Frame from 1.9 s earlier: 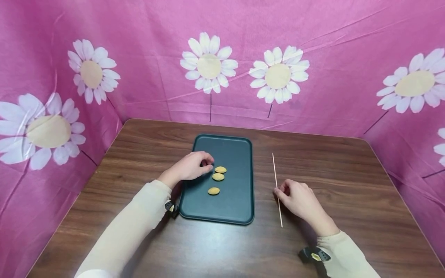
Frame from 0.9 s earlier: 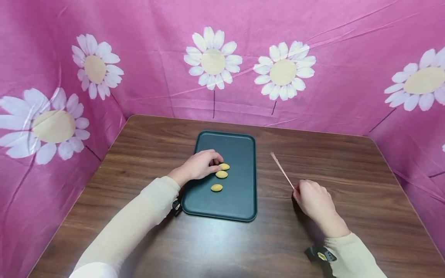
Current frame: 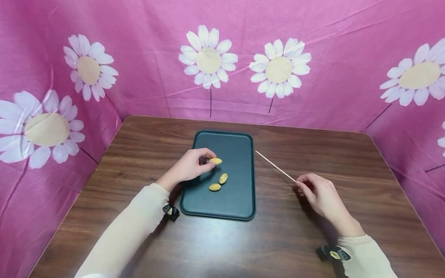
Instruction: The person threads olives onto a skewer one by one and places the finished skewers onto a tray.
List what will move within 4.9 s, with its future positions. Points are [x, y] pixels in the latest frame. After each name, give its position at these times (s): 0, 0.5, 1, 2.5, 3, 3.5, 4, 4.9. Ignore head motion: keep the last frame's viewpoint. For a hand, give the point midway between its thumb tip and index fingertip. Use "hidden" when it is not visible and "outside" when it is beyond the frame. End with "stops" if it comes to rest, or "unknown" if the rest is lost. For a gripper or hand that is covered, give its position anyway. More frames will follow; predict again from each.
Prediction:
thin wooden skewer: [286, 175] [282, 174] [276, 173] [261, 172] [260, 171] [259, 173] [257, 173] [254, 174]
yellow-green olive: [216, 161] [211, 159] [213, 161] [219, 165] [219, 167] stops
left hand: [219, 163] [215, 162] [216, 163] [224, 168] [224, 170] stops
right hand: [304, 186] [305, 183] [302, 181] [291, 179] [290, 177] [289, 177] [287, 177] [283, 179]

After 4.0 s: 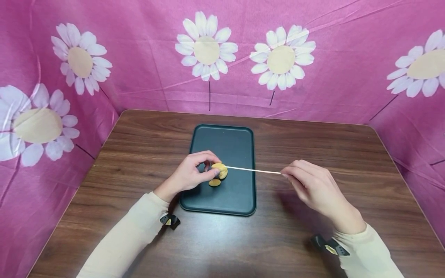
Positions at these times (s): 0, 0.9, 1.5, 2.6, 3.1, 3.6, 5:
thin wooden skewer: [258, 171] [255, 172] [253, 171] [250, 169] [248, 168] [246, 167] [242, 166]
right hand: [289, 175] [285, 177] [284, 175] [280, 172] [278, 171] [276, 171] [271, 169]

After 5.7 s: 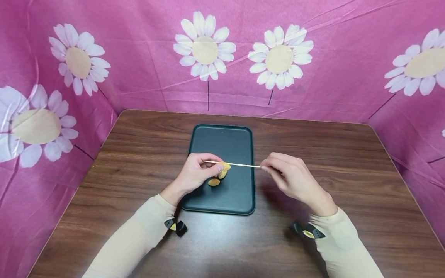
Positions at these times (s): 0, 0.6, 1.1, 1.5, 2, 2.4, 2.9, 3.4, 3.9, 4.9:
thin wooden skewer: [238, 164] [241, 166] [239, 166] [236, 166] [235, 166] [234, 165] [232, 165] [231, 165] [228, 161] [247, 161]
yellow-green olive: [224, 166] [227, 168] [227, 167] [228, 167] [231, 168] [232, 168] [236, 169] [237, 169] [232, 165] [250, 165]
left hand: [227, 168] [229, 169] [231, 169] [231, 168] [234, 169] [236, 170] [238, 171] [240, 171] [235, 166] [228, 176]
right hand: [268, 169] [268, 174] [267, 173] [265, 173] [264, 172] [263, 172] [262, 172] [260, 172] [262, 168] [282, 170]

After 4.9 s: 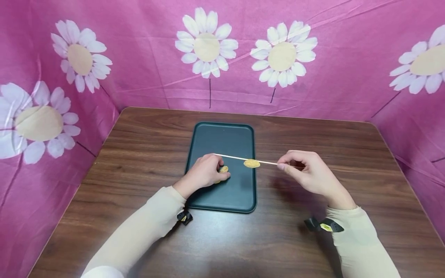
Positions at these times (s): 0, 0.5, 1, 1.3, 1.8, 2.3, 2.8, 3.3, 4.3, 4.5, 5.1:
yellow-green olive: [224, 170] [217, 162] [212, 158] [210, 158] [211, 158] [213, 160] [213, 161] stops
left hand: [229, 174] [224, 165] [218, 162] [218, 161] [218, 162] [220, 163] [220, 164] [221, 165] [220, 163] [219, 164] [221, 166]

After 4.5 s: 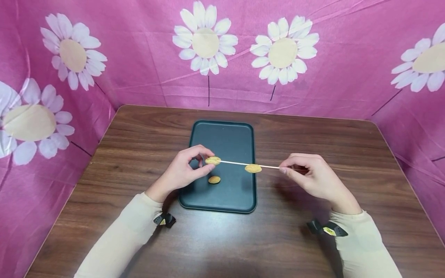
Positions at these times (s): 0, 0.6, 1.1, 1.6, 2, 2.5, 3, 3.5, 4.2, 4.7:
thin wooden skewer: [250, 164] [251, 166] [249, 166] [248, 165] [247, 165] [246, 165] [245, 165] [244, 165] [242, 166] [240, 167]
yellow-green olive: [253, 168] [254, 170] [252, 169] [250, 169] [249, 169] [249, 169] [248, 168] [247, 169] [245, 170] [243, 171]
yellow-green olive: [213, 161] [215, 163] [216, 162] [216, 163] [217, 163] [218, 164] [218, 164] [221, 165] [224, 166] [225, 167]
left hand: [219, 164] [221, 166] [221, 165] [222, 166] [223, 167] [223, 168] [224, 168] [226, 169] [230, 170] [231, 172]
right hand: [287, 173] [287, 174] [285, 174] [282, 172] [282, 172] [282, 172] [280, 171] [279, 172] [277, 172] [275, 173]

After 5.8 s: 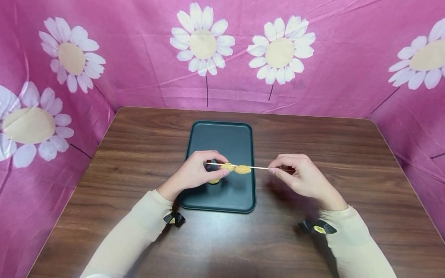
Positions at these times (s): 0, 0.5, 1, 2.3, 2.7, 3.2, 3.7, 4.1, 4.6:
thin wooden skewer: [240, 166] [245, 164] [249, 167] [256, 167] [254, 167] [254, 168] [253, 168] [252, 168] hidden
yellow-green olive: [243, 169] [248, 169] [252, 171] [258, 171] [257, 171] [257, 171] [256, 171] [256, 170] hidden
yellow-green olive: [227, 167] [232, 166] [236, 168] [242, 169] [241, 170] [241, 171] [240, 170] [240, 169] hidden
yellow-green olive: [214, 181] [214, 181] [214, 181] [209, 176] [206, 167] [205, 164] stops
left hand: [233, 171] [224, 169] [217, 174] [214, 179] [211, 171] [211, 166] stops
right hand: [275, 173] [281, 173] [285, 175] stops

